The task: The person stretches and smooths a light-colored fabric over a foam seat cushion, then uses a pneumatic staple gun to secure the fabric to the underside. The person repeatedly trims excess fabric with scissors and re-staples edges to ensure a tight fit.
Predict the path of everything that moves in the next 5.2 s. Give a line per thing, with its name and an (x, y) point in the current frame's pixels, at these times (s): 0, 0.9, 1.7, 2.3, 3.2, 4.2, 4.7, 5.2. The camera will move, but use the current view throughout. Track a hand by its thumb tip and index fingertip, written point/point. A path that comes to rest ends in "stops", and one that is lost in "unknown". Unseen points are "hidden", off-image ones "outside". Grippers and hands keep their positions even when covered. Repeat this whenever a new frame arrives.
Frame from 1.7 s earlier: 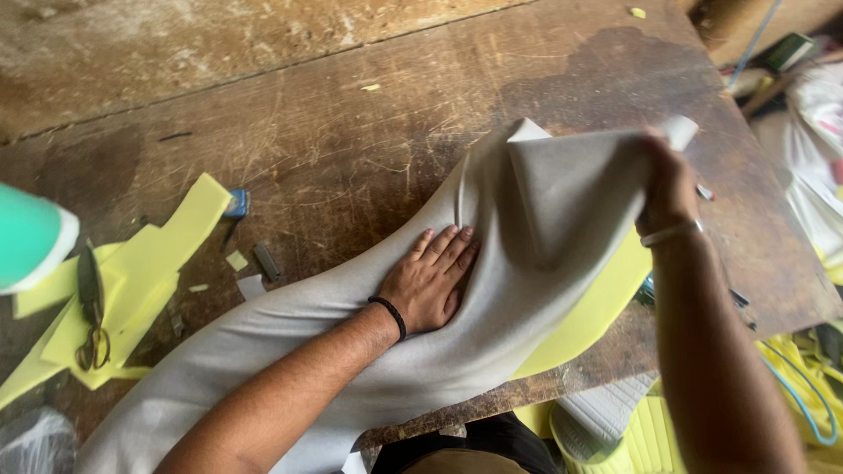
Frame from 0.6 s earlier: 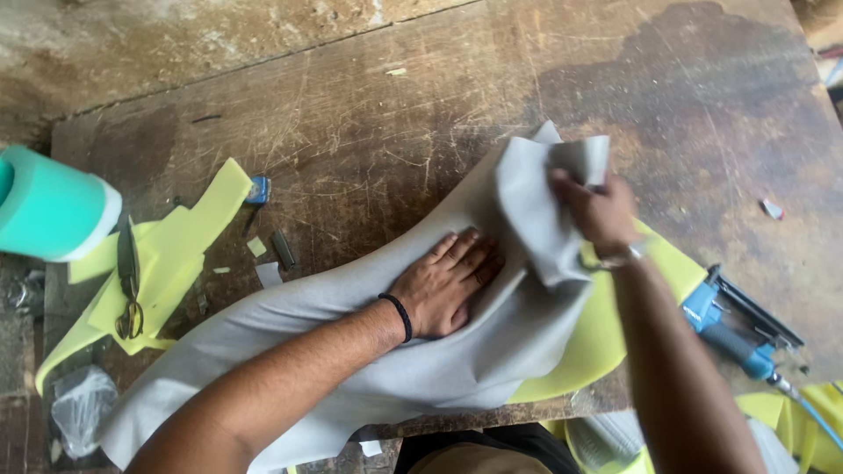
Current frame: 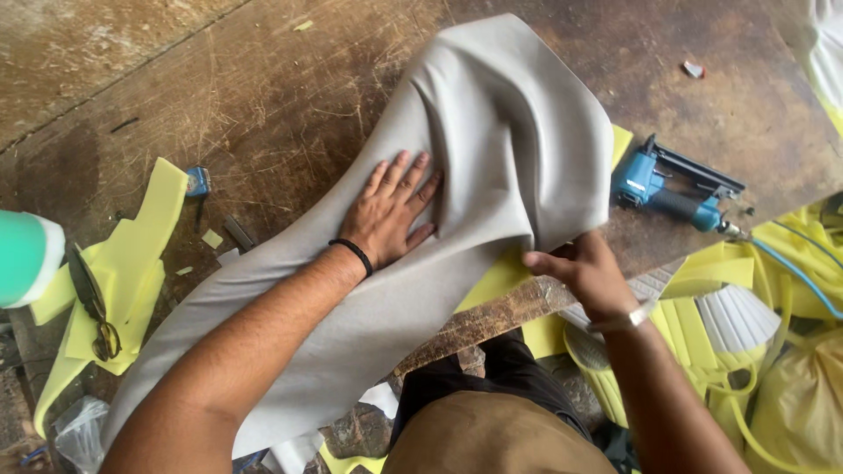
light grey upholstery fabric: (402, 276) (397, 274) (385, 251) (365, 264) (383, 232) (367, 247) (376, 231) (376, 228)
left hand: (435, 225)/(436, 169) (431, 224)/(435, 170) (420, 215)/(434, 170) (445, 248)/(450, 184) (358, 180)/(348, 123) (446, 207)/(474, 163) (433, 204)/(456, 153) (432, 201)/(443, 155)
right hand: (530, 256)/(547, 219) (510, 201)/(507, 195) (450, 149)/(451, 139) (423, 182)/(455, 177) (439, 182)/(449, 202) (498, 237)/(498, 222) (491, 260)/(482, 256) (520, 250)/(494, 262)

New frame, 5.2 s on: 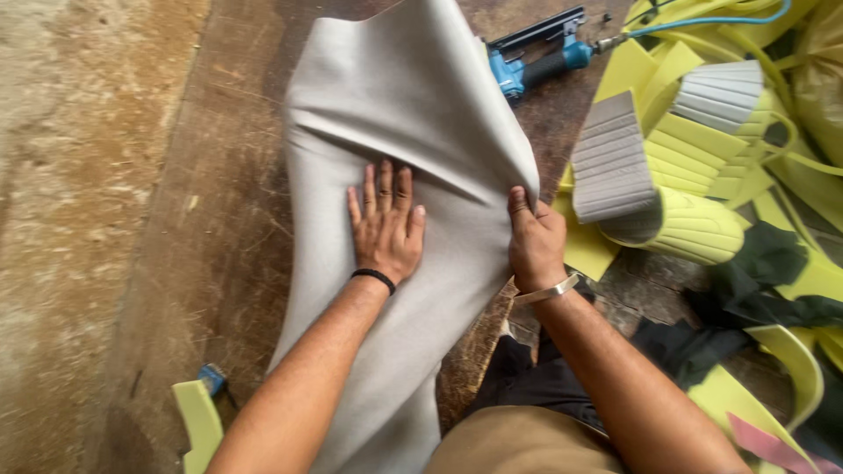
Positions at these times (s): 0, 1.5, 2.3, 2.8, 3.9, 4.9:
light grey upholstery fabric: (389, 257) (366, 225) (363, 244) (361, 250) (346, 235) (376, 191)
blue pneumatic staple gun: (537, 58) (537, 58) (559, 209) (552, 214) outside outside
left hand: (418, 205)/(401, 163) (448, 228)/(479, 204) (437, 222)/(473, 196) (439, 225)/(471, 199) (493, 206)/(458, 144) (394, 110)/(352, 98)
right hand: (517, 187)/(504, 214) (532, 115)/(537, 94) (533, 259)/(528, 223) (516, 257)/(506, 236) (509, 18)/(503, 4) (401, 24)/(384, 27)

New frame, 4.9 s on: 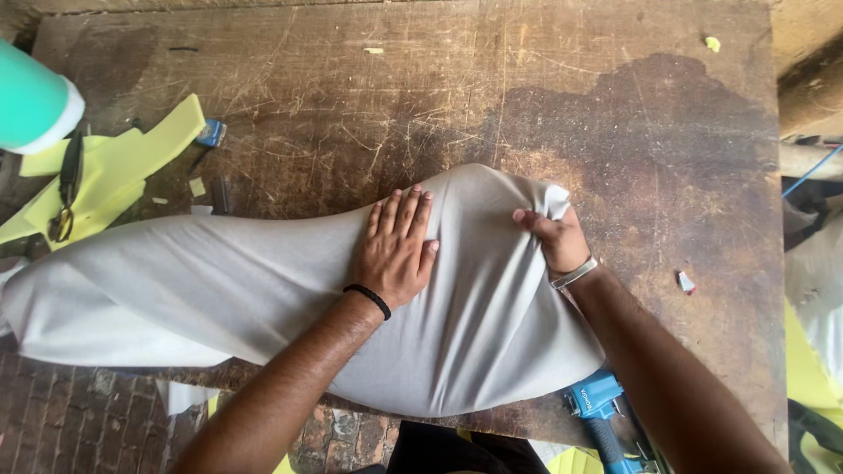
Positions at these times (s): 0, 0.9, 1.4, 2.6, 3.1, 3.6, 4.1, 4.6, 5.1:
light grey upholstery fabric: (329, 283) (305, 290) (299, 276) (286, 268) (265, 237) (304, 233) (318, 250) (328, 240) (230, 276)
blue pneumatic staple gun: (609, 419) (609, 419) (609, 419) (609, 419) (547, 392) (508, 426) (504, 440) (514, 438) outside
left hand: (433, 242)/(424, 194) (457, 261)/(453, 206) (459, 263)/(459, 213) (480, 329)/(491, 290) (493, 277)/(493, 268) (506, 277)/(509, 255) (515, 284)/(515, 263) (521, 282)/(519, 263) (381, 317)/(383, 264)
right hand: (514, 211)/(513, 186) (505, 342)/(520, 342) (522, 307)/(532, 326) (492, 316)/(502, 312) (517, 367)/(555, 356) (485, 388)/(493, 387) (483, 374)/(481, 374) (487, 377)/(488, 378) (490, 396)/(526, 361)

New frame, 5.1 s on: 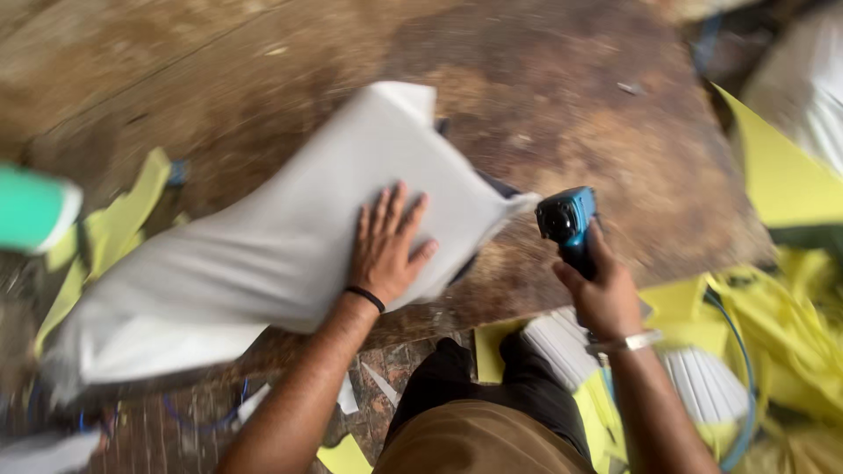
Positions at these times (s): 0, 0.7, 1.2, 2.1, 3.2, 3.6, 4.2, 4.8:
light grey upholstery fabric: (290, 244) (351, 299) (330, 333) (268, 301) (310, 286) (321, 291) (321, 293) (329, 293)
yellow foam seat cushion: hidden hidden hidden (283, 360) (353, 344) (286, 370) hidden hidden
blue pneumatic staple gun: (570, 230) (137, 429) stops
left hand: (433, 241)/(420, 192) (238, 327)/(211, 306) (151, 450)/(143, 448) (247, 339)/(244, 324) (254, 386)/(235, 361) (243, 366)/(245, 357) (275, 381)/(268, 376) (265, 421)/(252, 408)
right hand: (554, 265)/(573, 225) (468, 286)/(462, 263) (445, 292)/(444, 275) (262, 363)/(276, 340) (258, 378)/(247, 349) (256, 364)/(260, 346) (281, 378)/(287, 356) (299, 366)/(290, 356)

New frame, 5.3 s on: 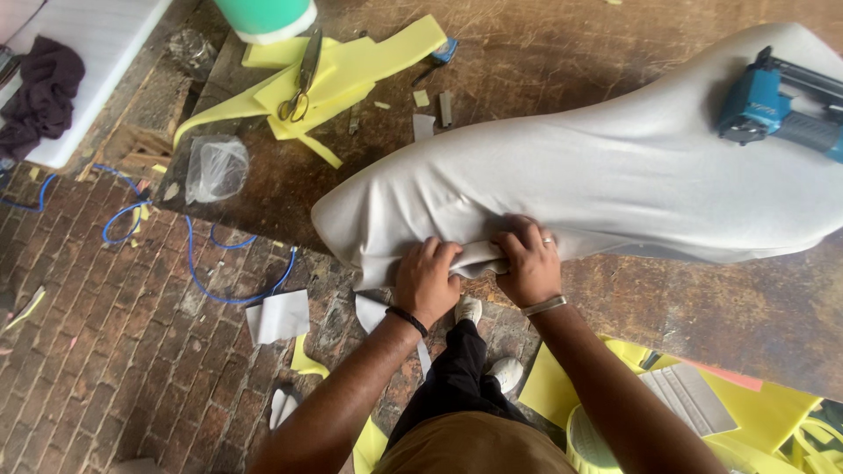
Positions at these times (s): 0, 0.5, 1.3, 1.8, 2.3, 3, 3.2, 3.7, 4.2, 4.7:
light grey upholstery fabric: (593, 184) (543, 201) (493, 205) (477, 196) (485, 176) (484, 180) (482, 172) (471, 183) (530, 175) (525, 172)
blue pneumatic staple gun: (784, 108) (784, 108) (784, 108) (784, 108) (784, 108) (784, 108) (784, 108) (784, 108) (784, 108) (745, 107)
left hand: (452, 273)/(455, 252) (350, 272)/(347, 199) (349, 221)/(368, 198) (342, 247)/(351, 178) (348, 230)/(358, 190) (349, 236)/(351, 206) (347, 229)/(362, 211) (345, 231)/(328, 167) (336, 223)/(332, 186) (322, 224)/(313, 181)
right hand: (499, 258)/(498, 240) (471, 298)/(485, 291) (431, 363)/(443, 356) (360, 239)/(354, 241) (362, 257)/(355, 245) (352, 245)/(352, 255) (356, 252)/(344, 250) (357, 247)/(355, 243) (346, 251)/(344, 245) (701, 157)/(784, 125)

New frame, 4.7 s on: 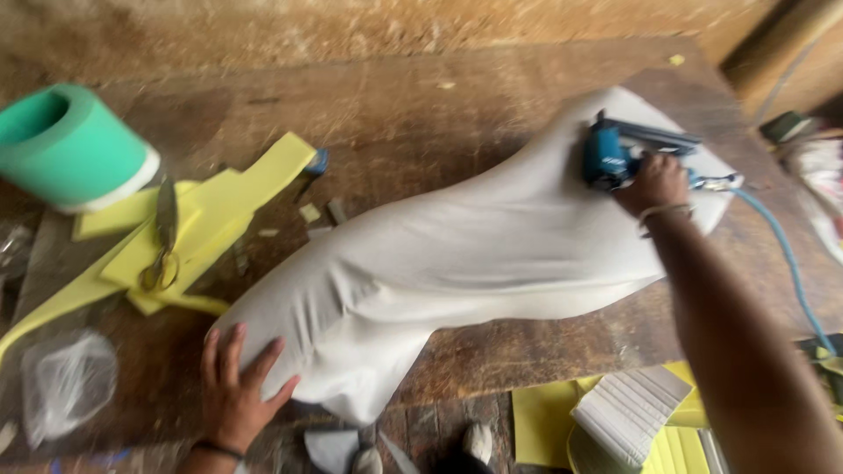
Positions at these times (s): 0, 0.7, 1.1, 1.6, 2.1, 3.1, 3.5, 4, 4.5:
light grey upholstery fabric: (481, 250) (461, 254) (454, 265) (443, 260) (466, 255) (515, 230) (494, 236) (500, 218) (483, 209)
blue pneumatic staple gun: (636, 155) (393, 403) (347, 399) (325, 416) (406, 375) (524, 344) stops
left hand: (293, 376)/(275, 337) (319, 351)/(284, 330) (316, 348)/(282, 330) (322, 350)/(274, 333) (319, 348)/(277, 335) (332, 287)/(308, 241) (377, 357)/(375, 281) (427, 264)/(434, 253) (448, 246)/(448, 243)
right hand: (603, 190)/(649, 152) (400, 420)/(405, 393) (356, 407)/(360, 381) (335, 422)/(339, 399) (418, 388)/(429, 381) (437, 302)/(432, 288) (436, 318)/(443, 321) (500, 279)/(482, 244) (488, 253)/(482, 244)

